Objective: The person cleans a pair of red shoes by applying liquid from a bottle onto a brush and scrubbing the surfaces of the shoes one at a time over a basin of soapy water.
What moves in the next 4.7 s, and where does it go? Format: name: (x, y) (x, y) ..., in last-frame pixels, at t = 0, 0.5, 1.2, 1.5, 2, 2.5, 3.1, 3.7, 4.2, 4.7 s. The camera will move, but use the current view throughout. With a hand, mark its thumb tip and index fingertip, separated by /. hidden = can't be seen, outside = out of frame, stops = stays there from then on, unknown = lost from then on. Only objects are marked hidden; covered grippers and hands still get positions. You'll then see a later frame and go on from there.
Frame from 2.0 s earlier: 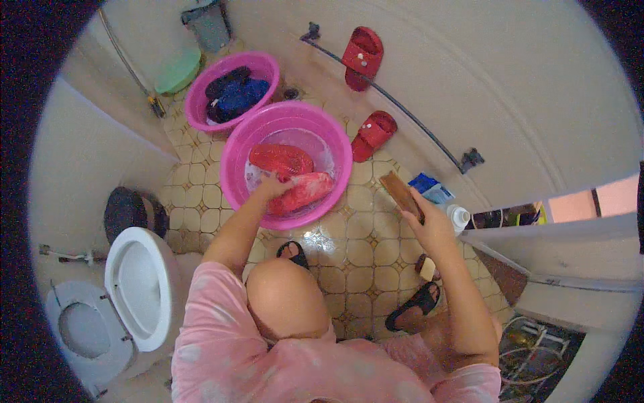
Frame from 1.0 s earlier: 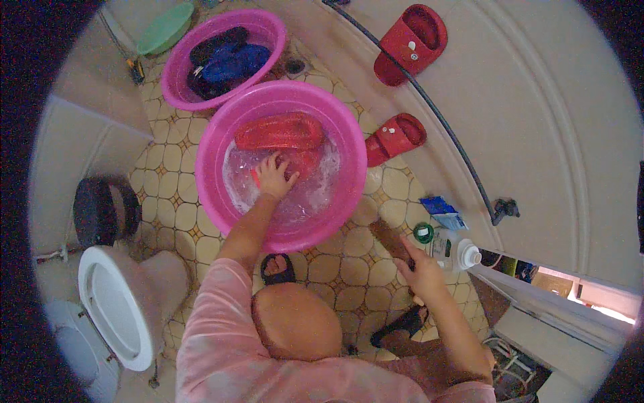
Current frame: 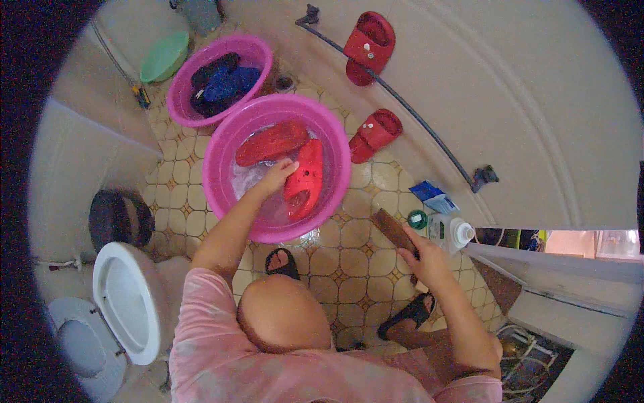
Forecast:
wooden scrub brush: (394, 232) (412, 235) (426, 228) (428, 226) (429, 224) (420, 219) (395, 216) (382, 221) (379, 221) (388, 234)
bright red clog: (304, 178) (341, 144) (405, 151) (409, 145) (413, 55) (417, 69) (409, 77) stops
bright red clog: (272, 143) (272, 143) (272, 143) (272, 143) (272, 143) (272, 143) (284, 151) (294, 143) (278, 161) (283, 139)
left hand: (297, 165)/(298, 170) (313, 132)/(328, 132) (388, 158)/(390, 140) (390, 160)/(388, 139) (382, 80)/(386, 61) (385, 80)/(387, 69) (289, 143)/(284, 140) (291, 163)/(272, 144) (275, 179)/(273, 171) (263, 149)/(265, 131)
right hand: (402, 252)/(407, 225) (420, 260)/(426, 232) (432, 252)/(440, 225) (434, 249)/(442, 220) (432, 246)/(443, 216) (423, 243)/(432, 212) (404, 238)/(408, 207) (390, 239)/(394, 213) (389, 243)/(392, 216) (399, 256)/(404, 228)

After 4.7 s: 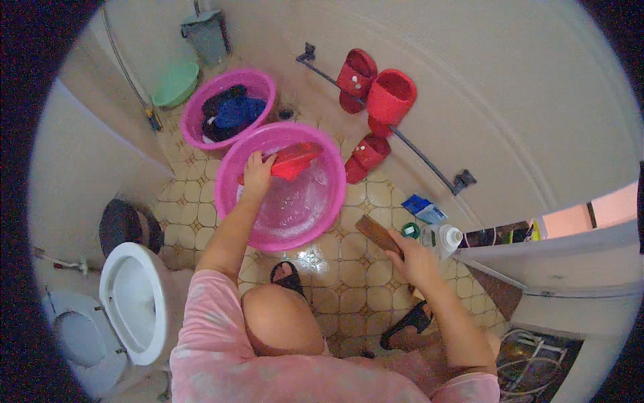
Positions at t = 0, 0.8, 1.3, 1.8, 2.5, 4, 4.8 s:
wooden scrub brush: (379, 236) (426, 261) (426, 289) (388, 252) (366, 245) (365, 251) (360, 239)
bright red clog: (287, 162) (377, 247) (353, 246) (356, 246) (351, 248) stops
left hand: (270, 171)/(272, 156) (373, 247)/(366, 239) (357, 247)/(342, 228) (358, 259)/(357, 230) (346, 260)/(348, 234) (351, 261)/(352, 232) (346, 261)/(348, 232)
right hand: (390, 255)/(393, 230) (433, 281)/(439, 256) (430, 305)/(435, 286) (387, 266)/(390, 257) (362, 256)/(366, 244) (363, 257)/(367, 247) (361, 249)/(365, 239)

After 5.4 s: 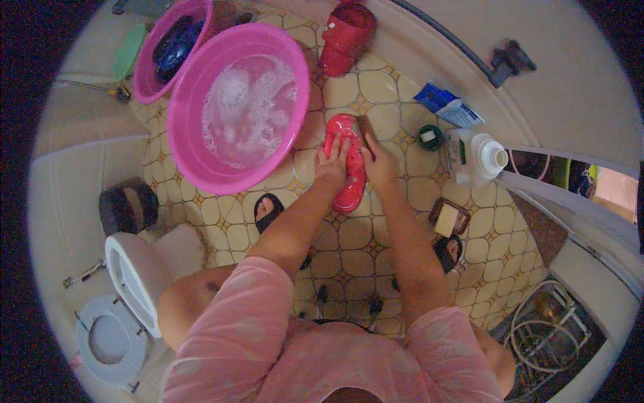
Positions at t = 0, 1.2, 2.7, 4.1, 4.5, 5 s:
wooden scrub brush: (366, 138) (363, 187) (380, 175) (338, 177) (346, 166) (355, 167)
left hand: (350, 182)/(345, 140) (346, 182)/(341, 139) (346, 168)/(344, 167) (338, 220)/(340, 202) (343, 218)/(349, 198) (345, 214)/(348, 195)
right hand: (363, 157)/(369, 142) (361, 194)/(366, 182) (379, 193)/(389, 176) (339, 195)/(343, 180) (342, 167)/(348, 154) (355, 171)/(359, 157)

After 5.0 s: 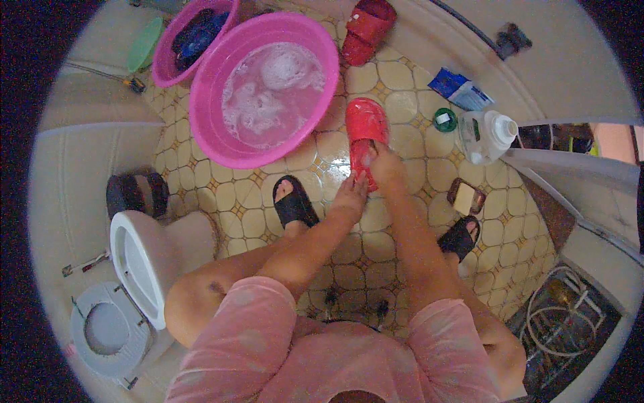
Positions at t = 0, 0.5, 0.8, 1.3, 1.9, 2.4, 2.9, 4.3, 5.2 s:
wooden scrub brush: (373, 150) (375, 149) (374, 169) (369, 167) (370, 180) (398, 165) (398, 148) (395, 157) (387, 135)
bright red clog: (367, 142) (367, 141) (363, 143) (362, 142) (359, 143) (362, 144) (350, 148) stops
left hand: (363, 198)/(366, 179) (364, 196)/(368, 179) (360, 200)/(363, 178) (359, 196)/(361, 177) (358, 199)/(360, 178) (372, 147)/(365, 117) (358, 170)/(371, 145) (358, 167)/(374, 145) (357, 163)/(374, 144)
right hand: (373, 154)/(377, 141) (373, 159)/(379, 143) (372, 183)/(380, 166) (370, 182)/(375, 165) (373, 196)/(377, 180) (403, 183)/(403, 171) (398, 164)/(402, 151) (392, 170)/(397, 153) (388, 149)/(393, 134)

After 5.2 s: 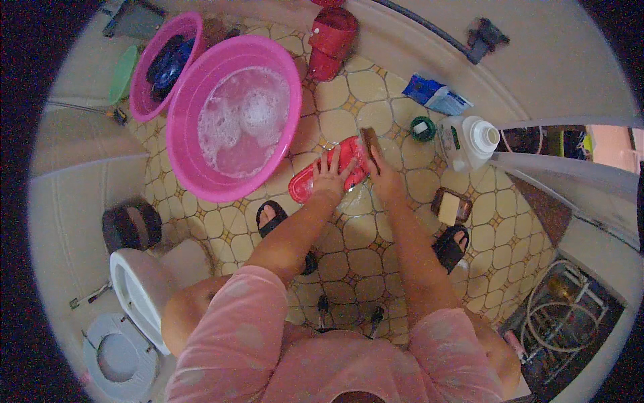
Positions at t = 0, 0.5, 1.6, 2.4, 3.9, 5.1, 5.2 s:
wooden scrub brush: (368, 149) (360, 147) (366, 171) (365, 153) (372, 167) (369, 131) (372, 151)
bright red clog: (329, 169) (329, 170) (333, 168) (333, 166) (350, 153) stops
right hand: (370, 164)/(375, 148) (364, 163)/(366, 148) (370, 182)/(369, 166) (368, 167)/(372, 149) (374, 181)/(377, 168) (371, 143)/(371, 127) (376, 167)/(374, 147)

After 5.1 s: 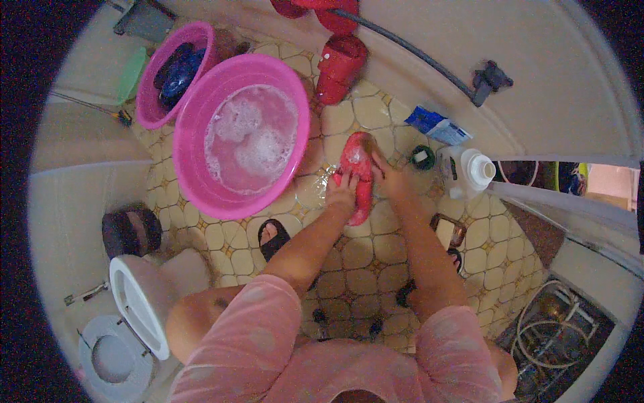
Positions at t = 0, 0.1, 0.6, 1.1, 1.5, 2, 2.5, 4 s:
wooden scrub brush: (373, 155) (375, 177) (377, 173) (379, 150) (372, 203) (373, 200) (377, 198) (363, 187)
right hand: (375, 168)/(376, 152) (378, 192)/(378, 173) (377, 184)/(379, 167) (379, 163)/(382, 148) (366, 216)/(372, 202) (368, 213)/(376, 201) (374, 208)/(380, 196) (360, 202)/(367, 184)

